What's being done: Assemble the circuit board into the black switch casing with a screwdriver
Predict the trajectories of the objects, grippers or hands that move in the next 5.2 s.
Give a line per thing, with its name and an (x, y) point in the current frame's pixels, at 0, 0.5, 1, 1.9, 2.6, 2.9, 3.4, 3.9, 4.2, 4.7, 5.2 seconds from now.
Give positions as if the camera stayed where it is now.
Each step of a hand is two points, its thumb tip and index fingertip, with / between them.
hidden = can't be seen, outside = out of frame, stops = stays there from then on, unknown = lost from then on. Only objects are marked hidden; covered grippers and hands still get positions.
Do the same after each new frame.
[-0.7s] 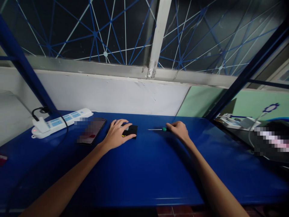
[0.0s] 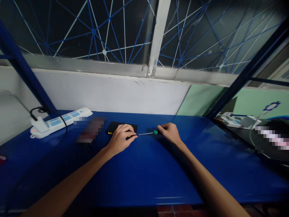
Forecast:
green-handled screwdriver: (155, 133) (155, 133) (155, 133) (154, 133) (154, 132) (157, 129) (161, 126) (158, 128) (159, 129) (157, 130) (154, 132)
left hand: (137, 136)/(138, 136) (137, 136)/(139, 135) (137, 136)/(138, 137) (136, 136)/(136, 137) (137, 137)/(137, 134) (133, 139)/(135, 125) (131, 129)/(131, 118) (134, 134)/(134, 122) (134, 133)/(134, 122) (134, 134)/(134, 122) (133, 137)/(132, 126)
right hand: (159, 127)/(163, 135) (159, 128)/(162, 135) (158, 127)/(161, 135) (157, 126)/(162, 135) (156, 125)/(161, 135) (160, 123)/(163, 131) (163, 119)/(168, 131) (162, 121)/(166, 131) (162, 121)/(166, 131) (159, 123)/(163, 130) (156, 132)/(159, 134)

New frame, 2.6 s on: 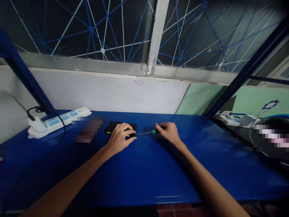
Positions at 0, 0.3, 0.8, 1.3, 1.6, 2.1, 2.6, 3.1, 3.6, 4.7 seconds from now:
green-handled screwdriver: (154, 131) (156, 128) (160, 125) (157, 128) (158, 128) (156, 129) (153, 131) stops
left hand: (136, 136)/(136, 133) (133, 138)/(134, 124) (130, 129)/(130, 117) (133, 133)/(133, 121) (133, 133)/(133, 121) (133, 133)/(133, 122) (132, 137)/(131, 125) stops
right hand: (155, 124)/(161, 134) (159, 122)/(162, 131) (162, 118)/(167, 130) (161, 120)/(165, 130) (161, 120)/(165, 130) (158, 122)/(162, 129) (155, 131)/(158, 134) (155, 130)/(160, 131) stops

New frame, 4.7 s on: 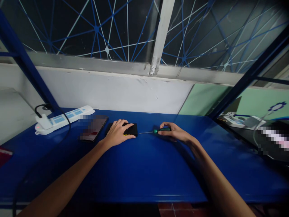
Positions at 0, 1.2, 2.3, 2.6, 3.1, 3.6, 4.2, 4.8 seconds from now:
left hand: (135, 136)/(133, 125) (134, 136)/(133, 125) (134, 136)/(133, 125) (134, 136)/(134, 125) (134, 135)/(134, 125) (134, 135)/(133, 124) (132, 134)/(133, 125) (133, 130)/(131, 126)
right hand: (158, 132)/(161, 130) (157, 129)/(165, 134) (157, 134)/(160, 133) (157, 129)/(163, 136) (156, 132)/(161, 134) (155, 135)/(159, 133) (156, 129)/(163, 135) (156, 126)/(160, 131)

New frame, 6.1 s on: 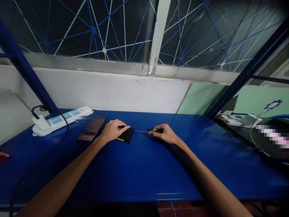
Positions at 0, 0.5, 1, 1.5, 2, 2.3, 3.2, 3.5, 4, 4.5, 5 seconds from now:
left hand: (129, 127)/(128, 128) (129, 127)/(128, 128) (129, 126)/(127, 128) (129, 126)/(128, 128) (132, 143)/(132, 127) (133, 143)/(132, 127) (137, 144)/(133, 128) stops

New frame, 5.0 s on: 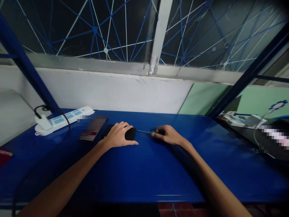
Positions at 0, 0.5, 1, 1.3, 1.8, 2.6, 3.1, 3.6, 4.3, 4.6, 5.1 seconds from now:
left hand: (137, 144)/(134, 128) (137, 144)/(134, 128) (137, 144)/(134, 128) (137, 144)/(134, 127) (140, 145)/(138, 129) (141, 144)/(140, 129) (139, 136)/(139, 126) (138, 142)/(137, 125) (135, 145)/(135, 127) stops
right hand: (152, 134)/(158, 138) (152, 132)/(156, 135) (151, 137)/(156, 133) (151, 132)/(158, 135) (152, 130)/(158, 133) (151, 131)/(156, 134) (152, 130)/(157, 133) (153, 130)/(159, 135) (152, 136)/(159, 142) stops

